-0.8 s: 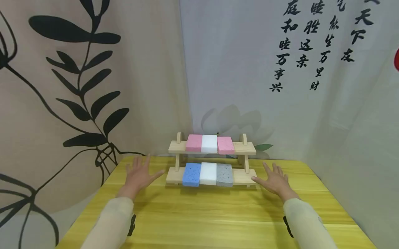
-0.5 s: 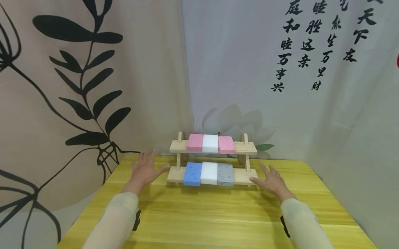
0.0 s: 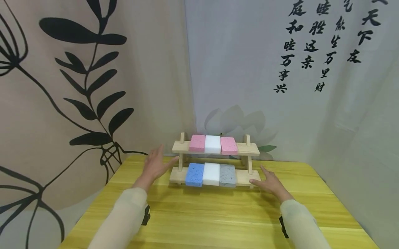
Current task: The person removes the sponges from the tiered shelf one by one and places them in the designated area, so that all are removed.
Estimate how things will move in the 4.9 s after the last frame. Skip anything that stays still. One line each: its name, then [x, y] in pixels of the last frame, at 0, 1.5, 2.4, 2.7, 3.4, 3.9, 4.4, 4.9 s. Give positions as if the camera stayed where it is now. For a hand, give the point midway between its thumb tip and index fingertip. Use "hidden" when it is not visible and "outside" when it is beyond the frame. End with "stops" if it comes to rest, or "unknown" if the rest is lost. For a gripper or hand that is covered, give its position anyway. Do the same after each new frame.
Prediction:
left hand: [166, 150] [182, 143] [189, 144] [190, 145] stops

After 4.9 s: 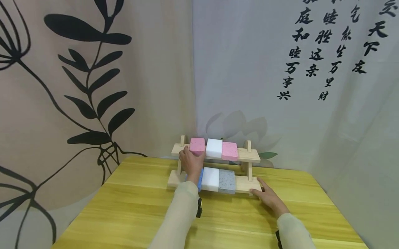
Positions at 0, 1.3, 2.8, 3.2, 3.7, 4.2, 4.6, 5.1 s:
pink sponge: [197, 145] [185, 139] [155, 160] [155, 168] [157, 175] stops
left hand: [193, 149] [179, 145] [149, 165] [149, 172] [151, 177] [150, 178] [147, 174] [149, 162]

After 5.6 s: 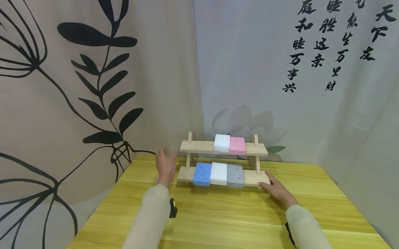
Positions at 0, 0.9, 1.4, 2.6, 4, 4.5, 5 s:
white sponge: [221, 142] [221, 142] [221, 142] [222, 141] [207, 131] [200, 125] [186, 126]
left hand: [168, 148] [196, 141] [210, 141] [219, 144] [203, 134] [195, 129] [180, 131]

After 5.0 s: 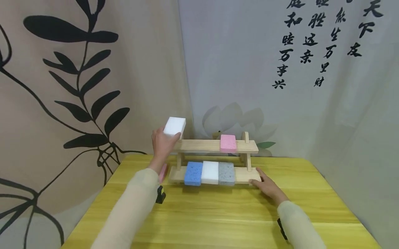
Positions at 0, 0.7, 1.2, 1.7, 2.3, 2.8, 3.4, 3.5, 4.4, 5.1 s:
white sponge: [175, 127] [139, 156] [138, 167] [141, 171] stops
pink sponge: [228, 143] [228, 143] [228, 143] [228, 143] [228, 143] [228, 143] [228, 142] [228, 142] [220, 137] [179, 141]
left hand: [170, 131] [133, 159] [132, 170] [134, 175] [169, 142] [222, 145] [225, 148] [225, 148] [215, 142] [174, 146]

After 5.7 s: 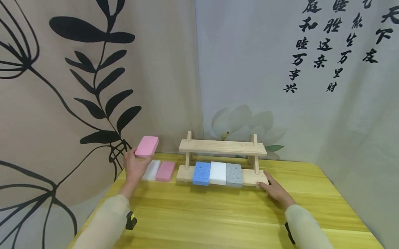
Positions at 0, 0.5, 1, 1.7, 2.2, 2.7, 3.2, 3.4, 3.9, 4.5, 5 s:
pink sponge: [147, 147] [132, 157] [130, 164] [131, 168] [132, 169] stops
left hand: [141, 153] [126, 162] [123, 169] [125, 173] [125, 174] [124, 172] [134, 163] [143, 162] [159, 165] [173, 170] [184, 174]

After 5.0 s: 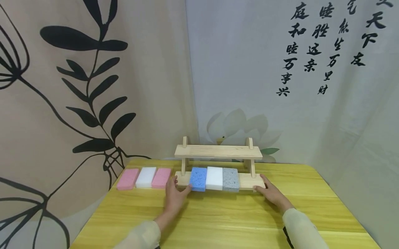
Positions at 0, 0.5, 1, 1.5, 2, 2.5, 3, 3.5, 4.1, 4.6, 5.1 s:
blue sponge: [198, 179] [198, 179] [198, 179] [198, 178] [198, 178] [194, 178] [187, 177] [174, 179] [160, 185] [157, 193] [156, 197]
left hand: [181, 180] [190, 183] [194, 183] [194, 184] [194, 183] [190, 183] [184, 182] [169, 184] [154, 190] [151, 197] [149, 202]

